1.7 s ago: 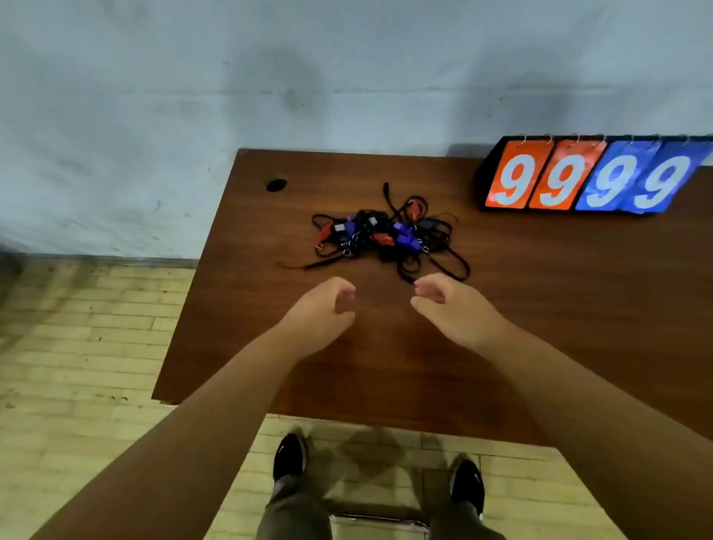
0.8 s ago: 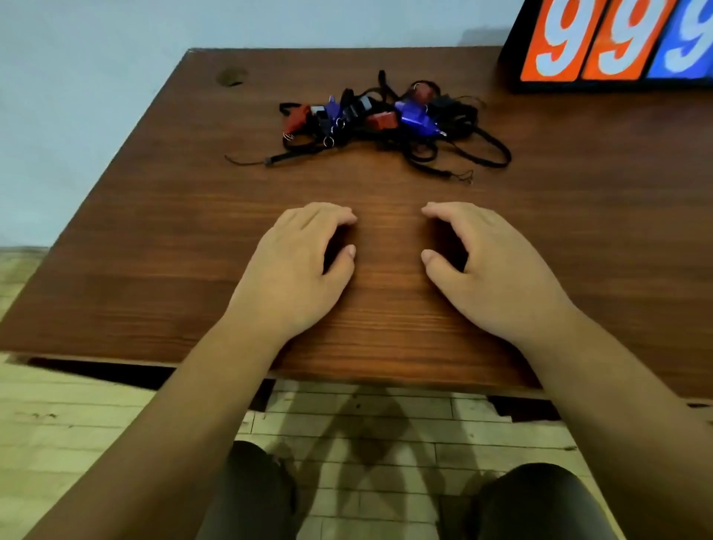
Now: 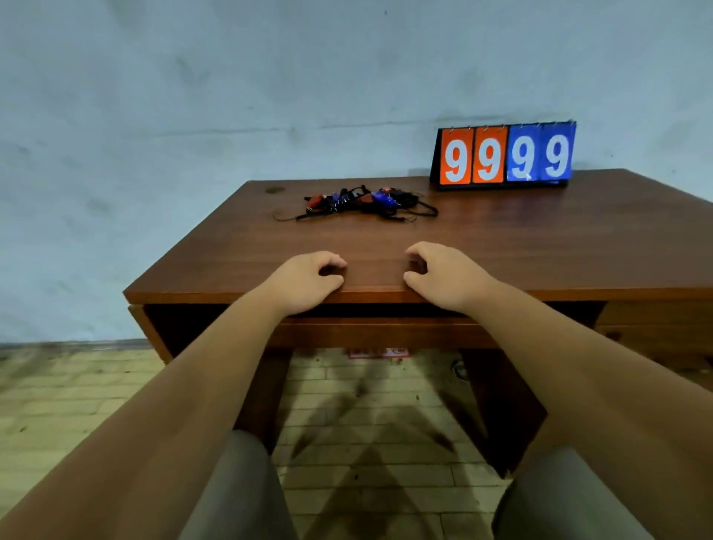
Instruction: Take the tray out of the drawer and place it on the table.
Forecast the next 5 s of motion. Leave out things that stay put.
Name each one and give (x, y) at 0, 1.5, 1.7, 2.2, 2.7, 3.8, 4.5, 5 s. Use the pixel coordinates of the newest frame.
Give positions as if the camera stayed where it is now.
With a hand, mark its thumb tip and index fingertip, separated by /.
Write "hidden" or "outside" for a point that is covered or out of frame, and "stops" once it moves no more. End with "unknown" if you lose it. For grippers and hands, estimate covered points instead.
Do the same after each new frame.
wooden sliding drawer: (379, 332) (385, 354) (388, 372) (378, 424) (385, 403) stops
black plastic tray: hidden hidden (324, 420) (324, 420) (335, 400) (328, 409) (345, 286) (354, 253)
left hand: (340, 273)/(347, 262) (291, 362)/(304, 333) (280, 370)/(302, 353) (268, 388)/(293, 405) (244, 359)/(232, 338) (200, 340)/(203, 363) (237, 273)/(228, 277) (264, 241)/(255, 254)
right hand: (407, 273)/(407, 250) (403, 359)/(396, 337) (408, 364)/(399, 368) (412, 360)/(425, 391) (440, 352)/(457, 332) (458, 334)/(474, 352) (457, 254)/(470, 264) (451, 238)/(453, 252)

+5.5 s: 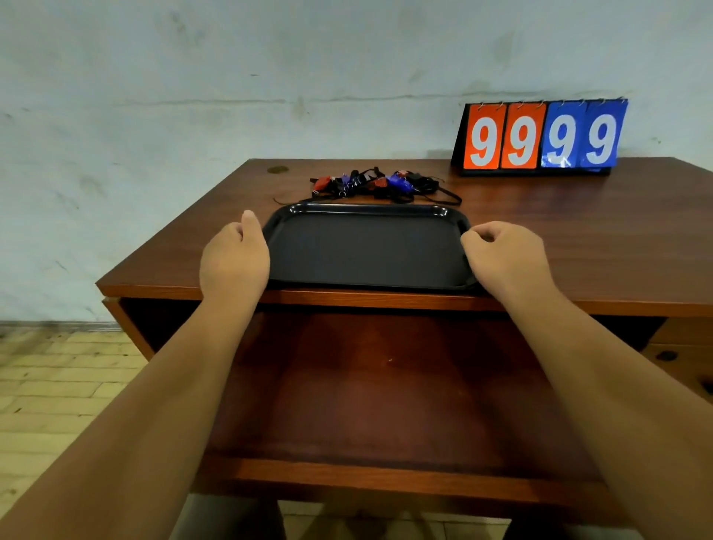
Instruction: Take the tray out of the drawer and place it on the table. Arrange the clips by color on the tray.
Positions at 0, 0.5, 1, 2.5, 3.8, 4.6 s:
wooden sliding drawer: (401, 412) (401, 412) (401, 412) (391, 347) (368, 376) (368, 376)
left hand: (242, 211)/(259, 246) (234, 251)/(239, 258) (315, 486)/(315, 384) (340, 365)/(344, 331) (314, 173)/(322, 176) (319, 181)/(326, 173)
right hand: (472, 230)/(466, 233) (484, 232)/(488, 229) (408, 438)/(404, 381) (427, 364)/(418, 334) (395, 172)/(389, 179) (375, 184)/(373, 177)

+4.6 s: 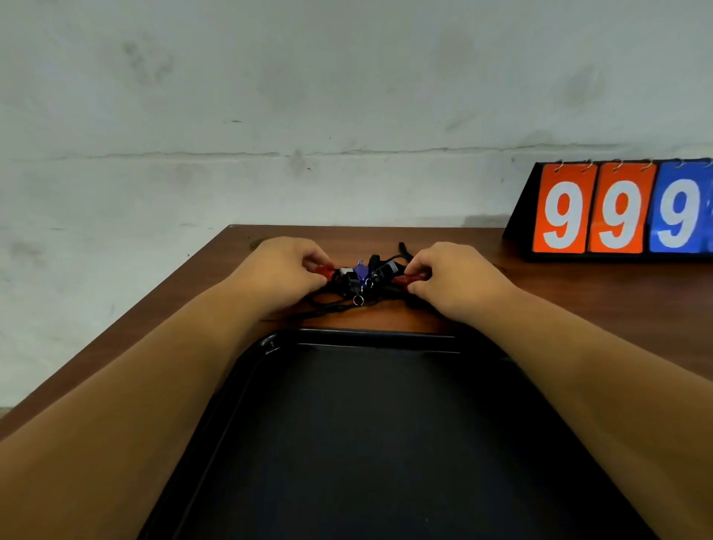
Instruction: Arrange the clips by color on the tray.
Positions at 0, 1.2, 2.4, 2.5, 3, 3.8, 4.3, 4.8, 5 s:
red whistle-shaped clip: (324, 272) (271, 371) (276, 377) (278, 375) stops
red whistle-shaped clip: (405, 279) (321, 390) (303, 378) (302, 378) (306, 369) stops
black whistle-shaped clip with gray tip: (345, 276) (345, 276) (345, 276) (345, 276) (345, 276) (345, 276) (345, 276) (328, 274) (321, 267)
left hand: (321, 277)/(332, 265) (282, 378)/(269, 356) (265, 363)/(272, 359) (264, 363)/(270, 357) (249, 354)/(265, 354) (313, 271)/(333, 268) (357, 282)/(344, 263) (344, 293)/(338, 268) (339, 280)/(337, 268)
right hand: (408, 283)/(403, 269) (348, 387)/(309, 358) (314, 362)/(304, 347) (313, 366)/(302, 347) (329, 344)/(316, 330) (427, 267)/(409, 262) (361, 265)/(357, 250) (358, 280)/(358, 244) (360, 282)/(359, 260)

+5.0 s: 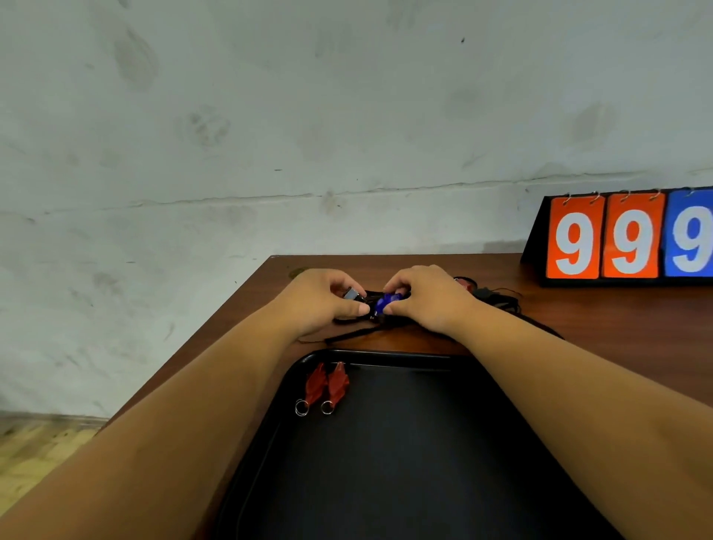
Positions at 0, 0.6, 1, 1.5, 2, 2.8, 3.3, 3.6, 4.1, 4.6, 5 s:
black whistle-shaped clip with gray tip: (350, 296) (341, 285) (340, 350) (354, 412) (354, 413) (357, 410) (359, 407) (359, 408) (359, 405) (355, 398) (353, 392)
blue whistle-shaped clip: (387, 303) (421, 289) (429, 349) (396, 405) (378, 410) (378, 412) (377, 415) (380, 410) (379, 409) (378, 406) (375, 398)
left hand: (366, 307)/(364, 297) (354, 303)/(341, 275) (334, 362)/(344, 341) (347, 430)/(345, 406) (362, 428)/(342, 428) (367, 431)/(346, 418) (366, 431)/(346, 414) (362, 432)/(345, 417) (331, 420)/(356, 396) (341, 423)/(361, 379) (345, 421)/(360, 369)
right hand: (384, 308)/(383, 289) (429, 287)/(413, 272) (433, 357)/(426, 332) (400, 398)/(391, 382) (395, 394)/(387, 383) (377, 415)/(377, 394) (374, 394)/(390, 394) (379, 401)/(386, 383) (373, 411)/(376, 384) (398, 406)/(378, 392) (392, 400)/(371, 378)

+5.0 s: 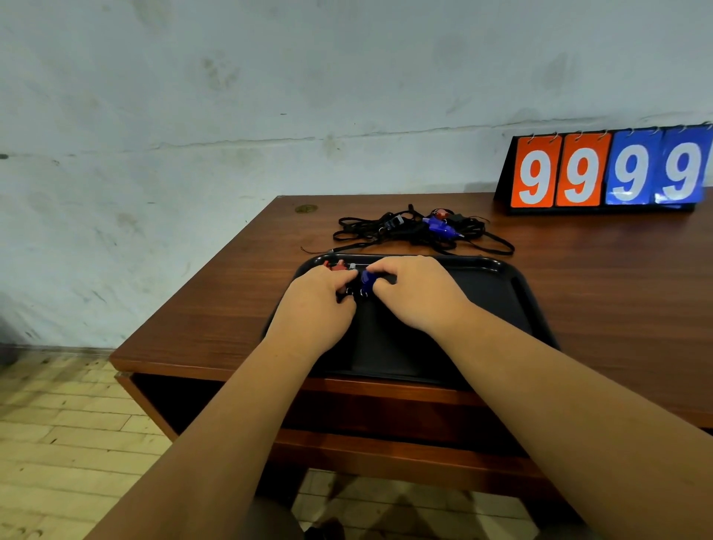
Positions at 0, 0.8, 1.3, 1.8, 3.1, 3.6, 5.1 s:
black whistle-shaped clip with gray tip: (396, 222) (396, 222) (396, 222) (396, 222) (398, 218) (396, 217) (390, 259)
blue whistle-shaped clip: (443, 229) (443, 229) (443, 229) (443, 229) (439, 227) (437, 224) (425, 267)
left hand: (345, 291)/(356, 259) (345, 290)/(354, 259) (350, 291)/(352, 258) (331, 263)/(342, 248) (391, 220)/(392, 215) (386, 217)/(393, 212) (376, 258)/(388, 244)
right hand: (379, 277)/(364, 266) (381, 277)/(363, 264) (387, 275)/(364, 264) (407, 250)/(385, 250) (451, 228)/(443, 216) (450, 225)/(447, 220) (430, 269)/(421, 256)

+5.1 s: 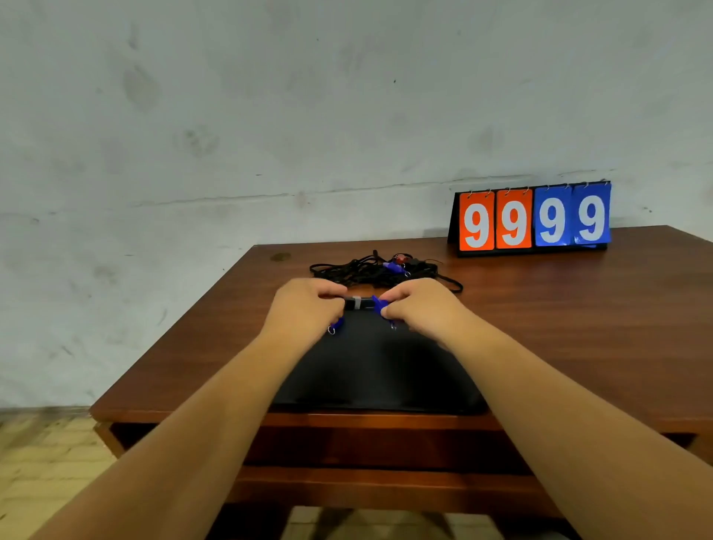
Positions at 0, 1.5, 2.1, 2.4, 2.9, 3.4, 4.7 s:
black whistle-shaped clip with gray tip: (350, 303) (349, 321) (354, 317) (350, 316) stops
blue whistle-shaped clip: (382, 307) (370, 328) (365, 324) (363, 321) (359, 318) stops
left hand: (339, 302)/(348, 289) (353, 350)/(348, 322) (357, 353)/(354, 321) (355, 350)/(357, 320) (355, 350)/(349, 316) (355, 348)/(347, 314) (383, 255)/(393, 256)
right hand: (385, 310)/(378, 298) (374, 317)/(366, 310) (370, 310)/(362, 308) (372, 313)/(358, 305) (363, 322)/(355, 309) (364, 324)/(356, 302) (426, 246)/(419, 256)

